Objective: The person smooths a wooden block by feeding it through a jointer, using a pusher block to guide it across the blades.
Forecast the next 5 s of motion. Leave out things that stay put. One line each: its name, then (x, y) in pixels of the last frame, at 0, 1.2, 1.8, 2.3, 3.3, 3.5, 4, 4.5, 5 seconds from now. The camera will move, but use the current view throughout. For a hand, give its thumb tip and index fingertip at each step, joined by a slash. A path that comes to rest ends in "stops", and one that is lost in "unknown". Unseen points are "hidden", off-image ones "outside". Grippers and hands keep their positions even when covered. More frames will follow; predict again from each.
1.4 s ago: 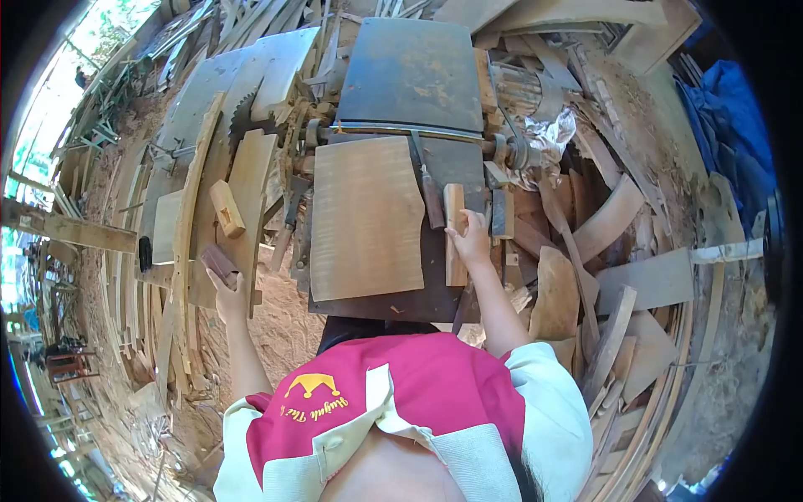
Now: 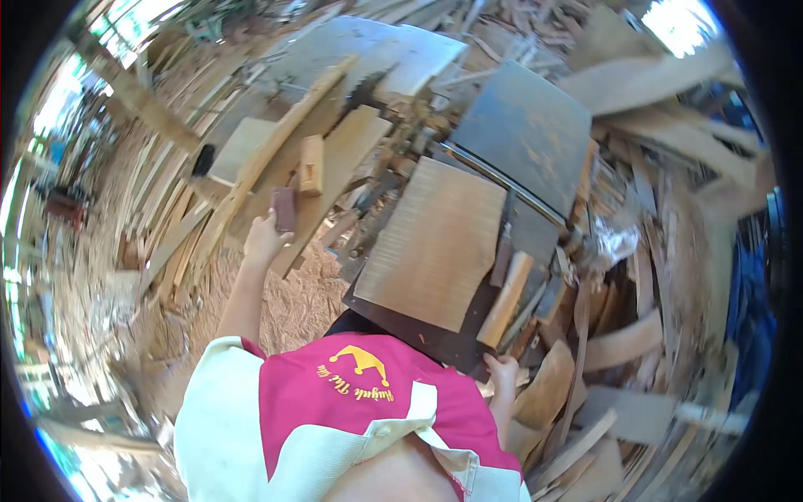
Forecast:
long rough-edged wooden strip: (261, 157) (261, 157) (261, 160) (274, 159) (390, 256) (387, 250) (425, 280) (404, 266) (407, 265)
long metal file: (522, 339) (532, 314) (504, 284) (508, 282) (553, 363) (545, 358) (542, 335) (544, 320) (541, 320)
dark reddish wooden block: (285, 210) (284, 208) (282, 226) (282, 226) (282, 226) (282, 226) hidden hidden hidden
left hand: (291, 239)/(270, 209) (291, 240)/(269, 212) (245, 182)/(224, 174) (247, 191)/(233, 191) (315, 239)/(317, 213) (317, 236)/(323, 209) (483, 290)/(494, 264) (506, 326)/(526, 309) (506, 323)/(524, 309)
right hand: (485, 356)/(489, 364) (512, 328)/(513, 329) (500, 328)/(506, 332) (498, 330)/(504, 335) (505, 384)/(498, 385) (497, 389)/(492, 388) (518, 359)/(513, 362) (512, 341)/(511, 346) (512, 344)/(512, 344)

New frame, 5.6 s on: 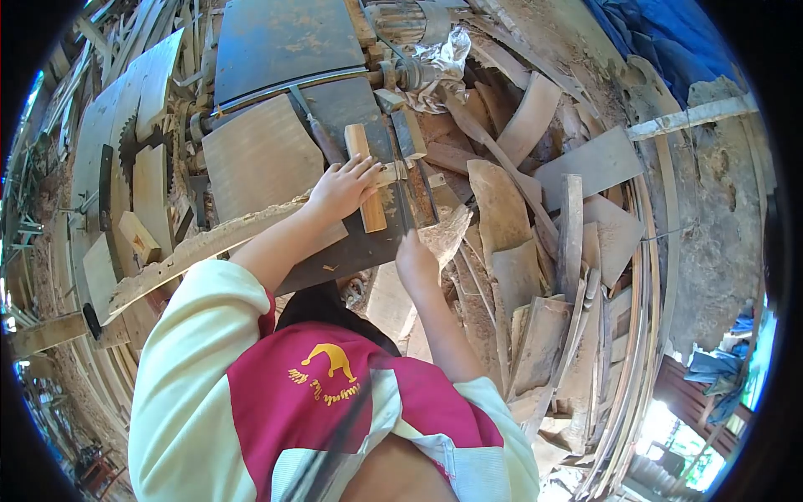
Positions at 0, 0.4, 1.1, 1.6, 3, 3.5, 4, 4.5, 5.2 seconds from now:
long metal file: (401, 195) (395, 165) (405, 209) (398, 172) (390, 151) (406, 211) stops
left hand: (373, 190)/(377, 163) (372, 188)/(376, 163) (372, 187)/(376, 163) (373, 188)/(377, 163) (372, 188)/(377, 163) (373, 188)/(376, 163) (152, 403)/(206, 357) unknown
right hand: (404, 242)/(409, 241) (401, 212)/(405, 214) (409, 257)/(415, 256) (400, 218)/(405, 221) (399, 196)/(404, 200) (411, 260)/(417, 262) stops

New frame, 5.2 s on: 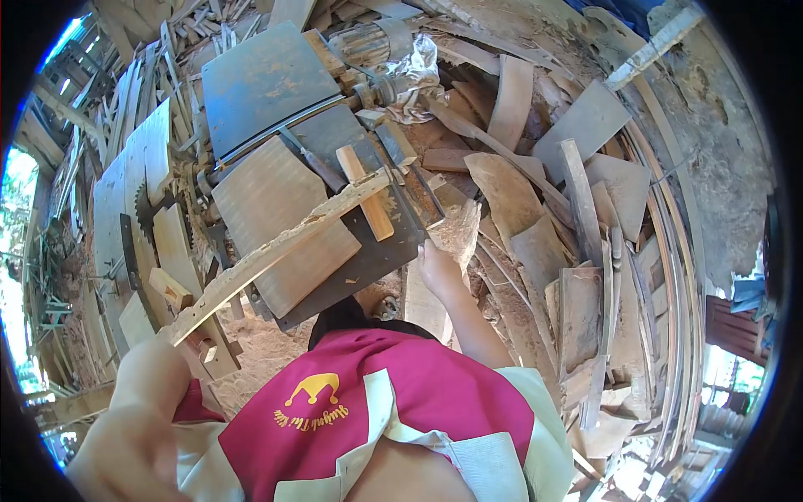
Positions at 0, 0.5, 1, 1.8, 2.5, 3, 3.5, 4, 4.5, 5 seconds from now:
long rough-edged wooden strip: (270, 255) (270, 255) (270, 255) (258, 255) (258, 260) (257, 261) (256, 263) (256, 261) (257, 259) (262, 257)
long metal file: (405, 207) (408, 207) (410, 207) (406, 196) (405, 206) (377, 153) (408, 208) (379, 161) (380, 156) (408, 212)

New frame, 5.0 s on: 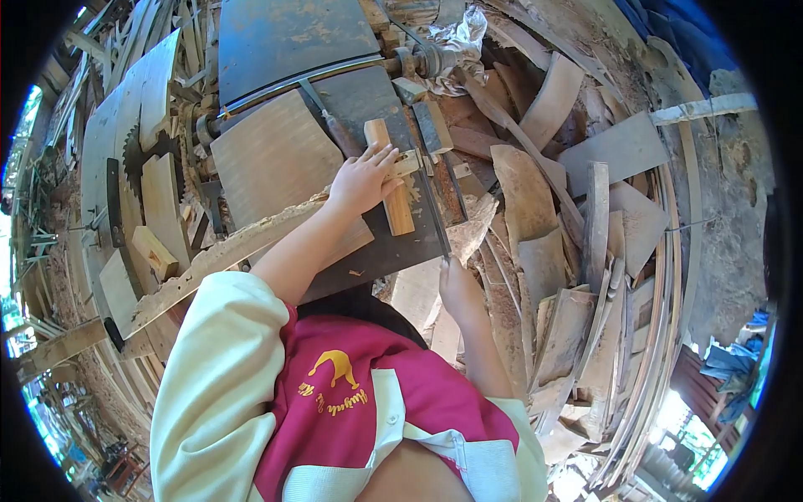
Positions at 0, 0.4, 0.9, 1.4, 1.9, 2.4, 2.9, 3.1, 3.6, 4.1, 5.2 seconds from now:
long metal file: (434, 213) (414, 136) (432, 208) (413, 132) (433, 213) (416, 142) (427, 196) (433, 206) (413, 132) (433, 207) (431, 208)
right hand: (442, 260)/(447, 267) (419, 183)/(424, 191) (441, 250)/(448, 253) (420, 177)/(425, 184) (441, 261)/(448, 265) (421, 184)/(427, 191) (434, 240)/(441, 245) (445, 254)/(453, 258) (419, 179)/(424, 185) (442, 252)/(449, 254) (438, 259)/(446, 260)

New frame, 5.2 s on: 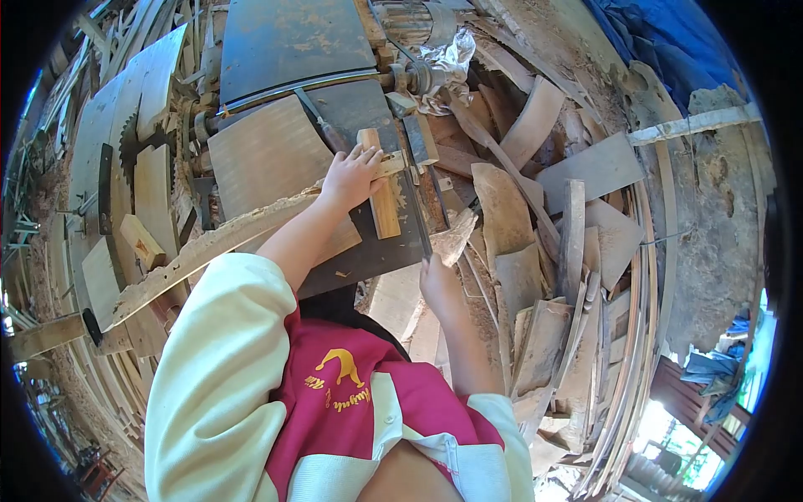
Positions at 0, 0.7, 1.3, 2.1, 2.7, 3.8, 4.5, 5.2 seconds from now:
long metal file: (418, 213) (404, 142) (418, 223) (403, 145) (407, 160) (400, 135) (416, 211) (400, 132)
right hand: (423, 261)/(430, 263) (406, 187)/(411, 193) (426, 272)/(432, 277) (403, 182)/(407, 190) (408, 202)/(412, 208) (402, 171)/(406, 179) (428, 258)/(432, 263) (402, 169)/(405, 176)

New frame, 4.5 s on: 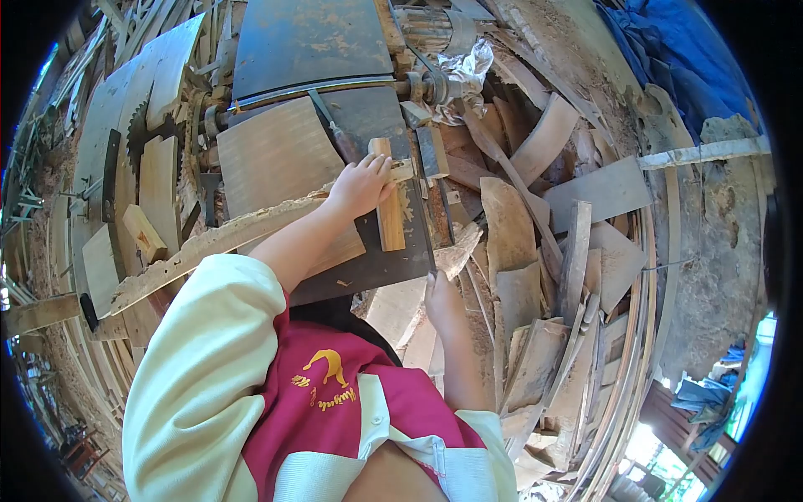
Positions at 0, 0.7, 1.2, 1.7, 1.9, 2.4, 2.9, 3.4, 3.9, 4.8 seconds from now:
long metal file: (423, 226) (413, 144) (420, 213) (431, 218) (425, 214) (419, 173) (415, 170) (424, 225) (420, 167) (428, 227)
right hand: (431, 275)/(434, 280) (411, 182)/(414, 189) (419, 257)/(423, 262) (441, 262)/(448, 268) (431, 259)/(437, 265) (420, 215)/(425, 222) (415, 210)/(419, 216) (433, 268)/(437, 276) (419, 203)/(421, 211) (437, 270)/(439, 277)

